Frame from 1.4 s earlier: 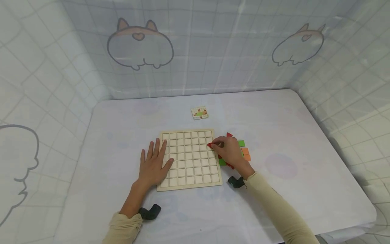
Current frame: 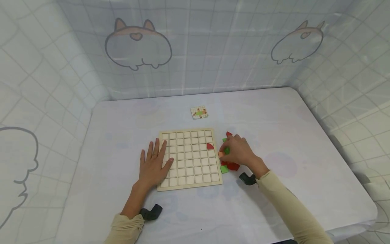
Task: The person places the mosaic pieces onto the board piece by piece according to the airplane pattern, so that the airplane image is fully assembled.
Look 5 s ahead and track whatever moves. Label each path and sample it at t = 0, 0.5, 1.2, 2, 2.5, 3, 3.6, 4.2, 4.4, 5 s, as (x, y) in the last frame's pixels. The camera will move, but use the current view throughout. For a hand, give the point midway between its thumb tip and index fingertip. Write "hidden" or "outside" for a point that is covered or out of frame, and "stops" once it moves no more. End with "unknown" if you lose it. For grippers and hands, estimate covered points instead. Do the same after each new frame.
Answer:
orange square tile: (221, 155) (221, 153) (213, 154) stops
red quarter-circle tile: hidden hidden hidden (225, 163) (225, 162) (224, 157) (218, 158) (215, 158) stops
right hand: (215, 156) (215, 156) (207, 156) (217, 160) (222, 164) (222, 161) (215, 159) (209, 161) stops

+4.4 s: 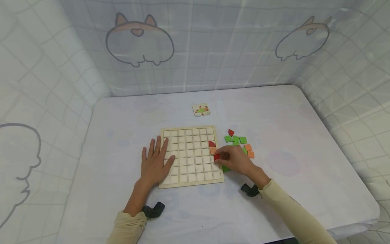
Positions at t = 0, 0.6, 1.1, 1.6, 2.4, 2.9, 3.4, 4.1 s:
green square tile: (226, 169) (226, 169) (226, 169) (226, 169) (227, 164) (218, 158) (225, 162) (225, 162)
orange square tile: hidden hidden hidden hidden hidden hidden (231, 155) (212, 150)
right hand: (210, 161) (212, 159) (211, 156) (215, 157) (224, 167) (215, 162) (226, 158) (210, 153)

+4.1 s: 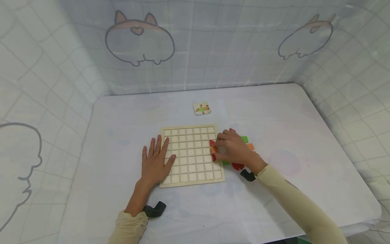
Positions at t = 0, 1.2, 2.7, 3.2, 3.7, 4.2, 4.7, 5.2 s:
orange square tile: hidden hidden (236, 153) (211, 157) (206, 158) stops
right hand: (210, 152) (222, 155) (230, 155) (208, 158) (204, 161) (205, 162) (217, 161) (225, 152)

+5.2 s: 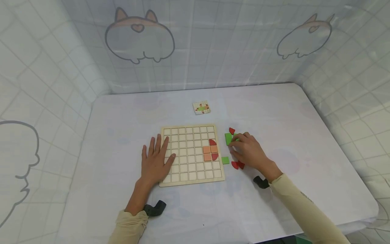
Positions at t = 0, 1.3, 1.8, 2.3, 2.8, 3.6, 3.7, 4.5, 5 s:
green square tile: (225, 160) (225, 160) (225, 160) hidden hidden (226, 161) (226, 161) (206, 156) (199, 158)
green square tile: hidden (231, 150) (209, 147) (199, 151) stops
right hand: (225, 151) (224, 152) (200, 150) (192, 153) (195, 153) (221, 164) (222, 166) (202, 158) (196, 162)

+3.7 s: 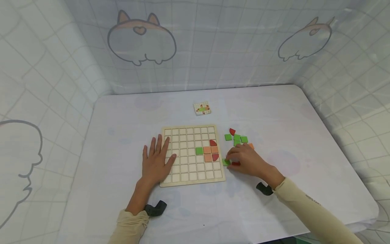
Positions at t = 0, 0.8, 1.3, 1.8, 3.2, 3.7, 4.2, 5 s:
green square tile: (226, 162) (207, 157) (199, 158) stops
red quarter-circle tile: (232, 131) (232, 131) (232, 131) (232, 131) (215, 129) (192, 136) stops
right hand: (223, 166) (203, 159) (196, 163) (206, 160) (208, 131) (187, 136) (187, 136) (224, 141)

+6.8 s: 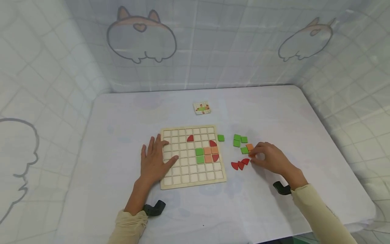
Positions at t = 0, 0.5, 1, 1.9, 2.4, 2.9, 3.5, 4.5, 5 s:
green square tile: (221, 138) (221, 138) hidden hidden (221, 140) (222, 139) (196, 150) (192, 153) (192, 153)
orange square tile: (252, 155) (248, 145) (201, 145) (191, 145) stops
right hand: (246, 160) (244, 152) (197, 148) (190, 147) (213, 142) (217, 140) (191, 153) (207, 150) (232, 147)

